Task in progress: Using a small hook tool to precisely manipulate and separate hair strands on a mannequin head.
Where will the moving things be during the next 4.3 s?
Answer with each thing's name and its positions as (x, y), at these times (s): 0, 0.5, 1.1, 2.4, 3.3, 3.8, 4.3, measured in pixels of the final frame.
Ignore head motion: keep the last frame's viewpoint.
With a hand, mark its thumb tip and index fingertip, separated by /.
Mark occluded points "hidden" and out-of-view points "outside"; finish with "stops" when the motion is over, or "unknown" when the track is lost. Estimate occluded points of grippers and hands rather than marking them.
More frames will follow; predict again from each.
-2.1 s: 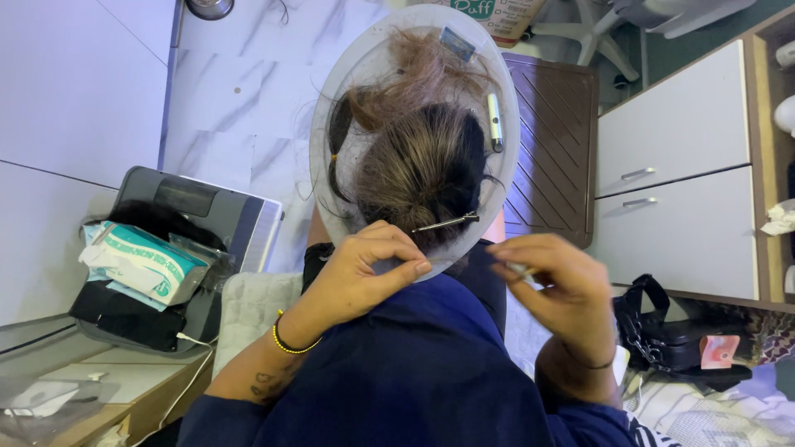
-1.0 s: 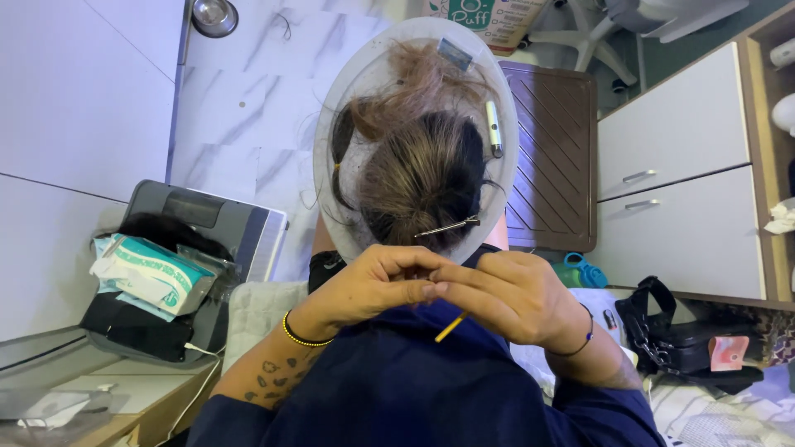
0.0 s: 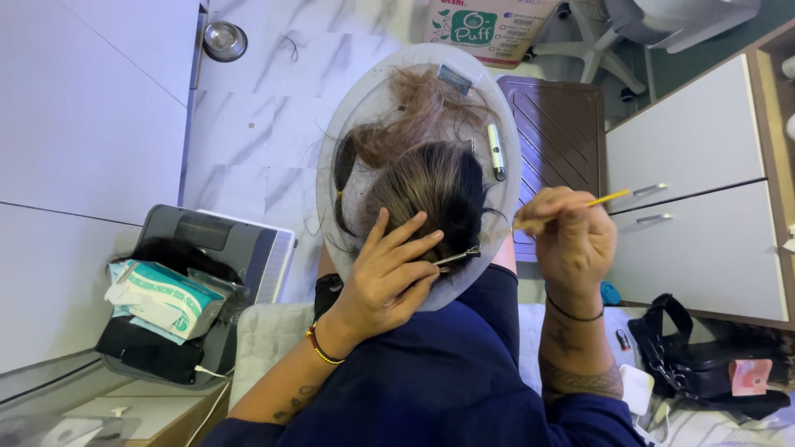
yellow-handled hook tool: (579, 206) (502, 216) (497, 218) (481, 210) (481, 210) (490, 208) (486, 216)
left hand: (439, 271)/(440, 269) (437, 273)/(439, 274) (437, 273)/(439, 274) (396, 258)/(393, 254) (384, 232)/(387, 236) (396, 234)/(394, 238) (391, 234)/(389, 239)
right hand: (583, 205)/(543, 216) (493, 218)/(495, 214) (482, 224)/(493, 218) (475, 211)/(486, 203) (475, 213)/(487, 201) (486, 211)/(499, 201) (480, 220)/(494, 208)

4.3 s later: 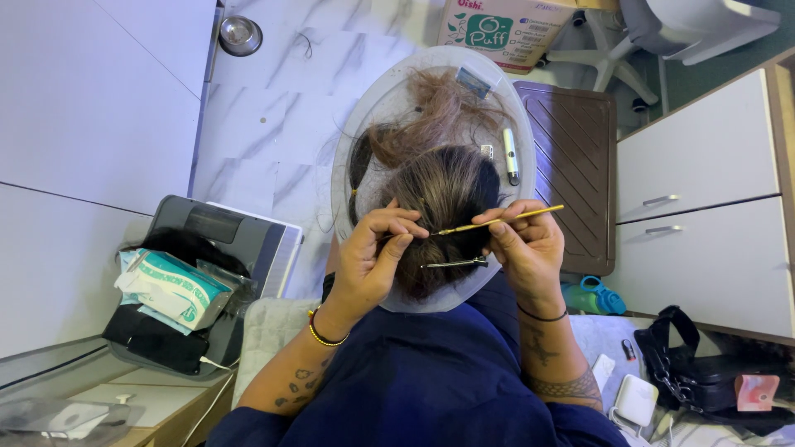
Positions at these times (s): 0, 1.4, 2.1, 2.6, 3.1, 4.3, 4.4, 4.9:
yellow-handled hook tool: (501, 220) (501, 192) (545, 171) (508, 226) (506, 226) (496, 219) (496, 219) (503, 225)
left hand: (409, 233)/(406, 238) (410, 244)/(406, 247) (445, 279)/(441, 278) (443, 279)/(439, 280) (443, 280)/(437, 280) (397, 236)/(396, 241) (398, 234)/(397, 240) (407, 238)/(404, 242)
right hand: (495, 223)/(508, 213) (496, 189)/(515, 185) (547, 165)/(556, 169) (507, 228)/(527, 219) (506, 227)/(525, 219) (494, 221)/(510, 210) (494, 221)/(510, 210) (499, 226)/(518, 217)

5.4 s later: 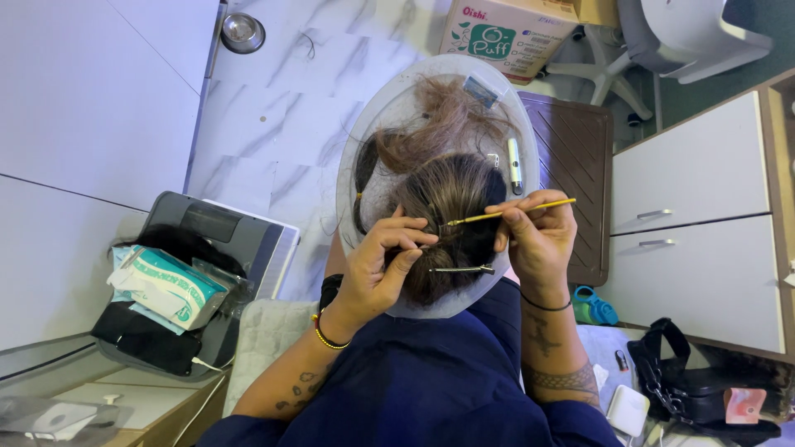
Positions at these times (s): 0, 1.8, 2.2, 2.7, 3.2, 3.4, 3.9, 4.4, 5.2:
yellow-handled hook tool: (512, 211) (513, 232) (505, 219) (502, 223) (503, 223) (503, 224) (509, 225) (516, 233) (530, 168)
left hand: (420, 247)/(417, 251) (452, 288)/(446, 287) (450, 287)/(444, 287) (427, 247)/(421, 243) (408, 239)/(408, 245) (410, 238)/(410, 243) (419, 246)/(416, 250) (417, 243)/(415, 246) (455, 287)/(448, 288)
right hand: (510, 210)/(527, 204) (516, 233)/(534, 224) (513, 217)/(524, 209) (502, 224)/(516, 213) (503, 224)/(516, 214) (503, 225)/(518, 214) (509, 227)/(525, 218) (518, 227)/(532, 225) (527, 165)/(539, 167)

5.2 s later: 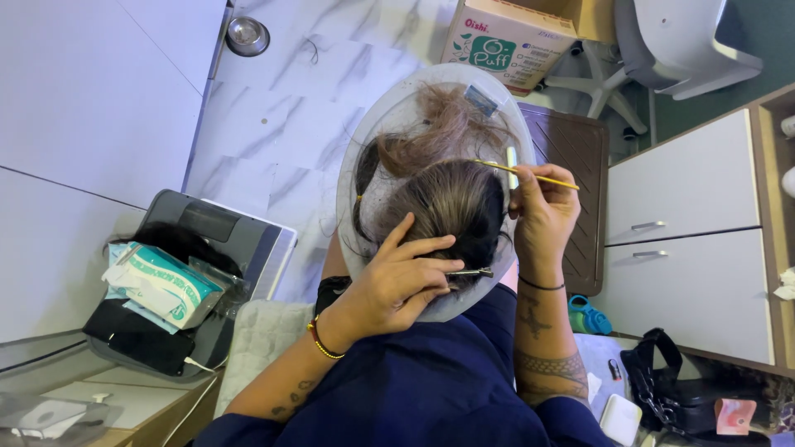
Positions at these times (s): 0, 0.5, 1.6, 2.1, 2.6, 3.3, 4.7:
yellow-handled hook tool: (528, 175) (512, 239) (502, 229) (501, 231) (500, 231) (507, 232) (540, 232)
left hand: (453, 288)/(446, 289) (450, 285)/(444, 285) (448, 286)/(443, 285) (433, 245)/(429, 245) (417, 246)/(413, 249) (419, 245)/(416, 249) (457, 286)/(450, 286)
right hand: (525, 171)/(537, 174) (519, 239)/(533, 229) (505, 228)/(517, 220) (503, 232)/(514, 223) (502, 231)/(513, 222) (507, 231)/(521, 225) (551, 225)/(555, 223)

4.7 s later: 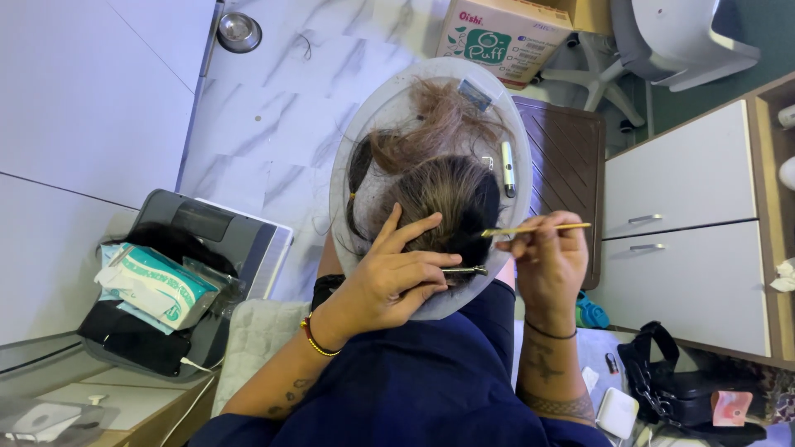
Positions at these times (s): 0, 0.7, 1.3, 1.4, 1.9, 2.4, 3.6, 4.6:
yellow-handled hook tool: (535, 228) (510, 237) (499, 227) (499, 228) (499, 227) (499, 228) (507, 234) (508, 222)
left hand: (450, 285)/(444, 284) (448, 283)/(441, 285) (435, 278)/(429, 276) (429, 266)/(423, 262) (426, 242)/(423, 239) (412, 241)/(411, 245) (419, 245)/(416, 249) (425, 258)/(420, 260)
right hand: (546, 221)/(551, 219) (511, 239)/(528, 233) (499, 229)/(514, 219) (498, 230)/(513, 220) (497, 227)/(512, 219) (497, 228)/(513, 219) (507, 230)/(521, 226) (506, 220)/(524, 219)

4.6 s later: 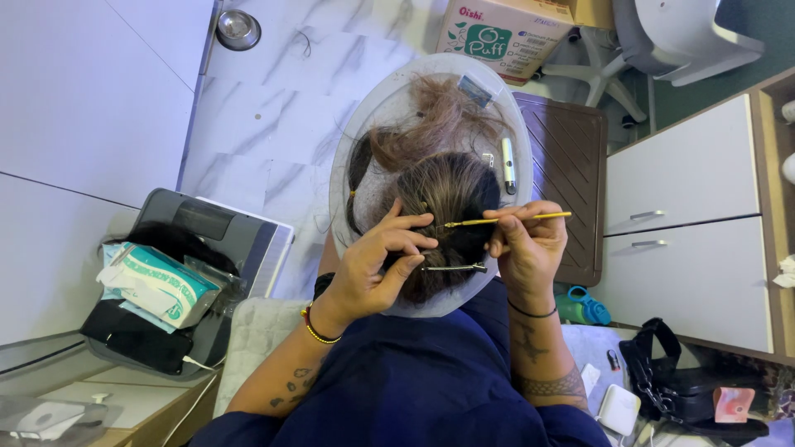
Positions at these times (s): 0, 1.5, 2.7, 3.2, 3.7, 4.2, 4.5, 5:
yellow-handled hook tool: (508, 219) (512, 234) (501, 223) (509, 222) (509, 223) (505, 186) (572, 191) (511, 234)
left hand: (425, 255)/(420, 257) (449, 283)/(443, 282) (424, 242)/(421, 240) (420, 232)/(420, 237) (422, 236)/(421, 241) (449, 278)/(441, 279) stops
right hand: (507, 216)/(525, 215) (510, 236)/(528, 230) (500, 225)/(515, 216) (508, 222)/(525, 214) (511, 220)/(524, 217) (500, 183)/(518, 178) (565, 187)/(574, 191) (511, 235)/(527, 229)

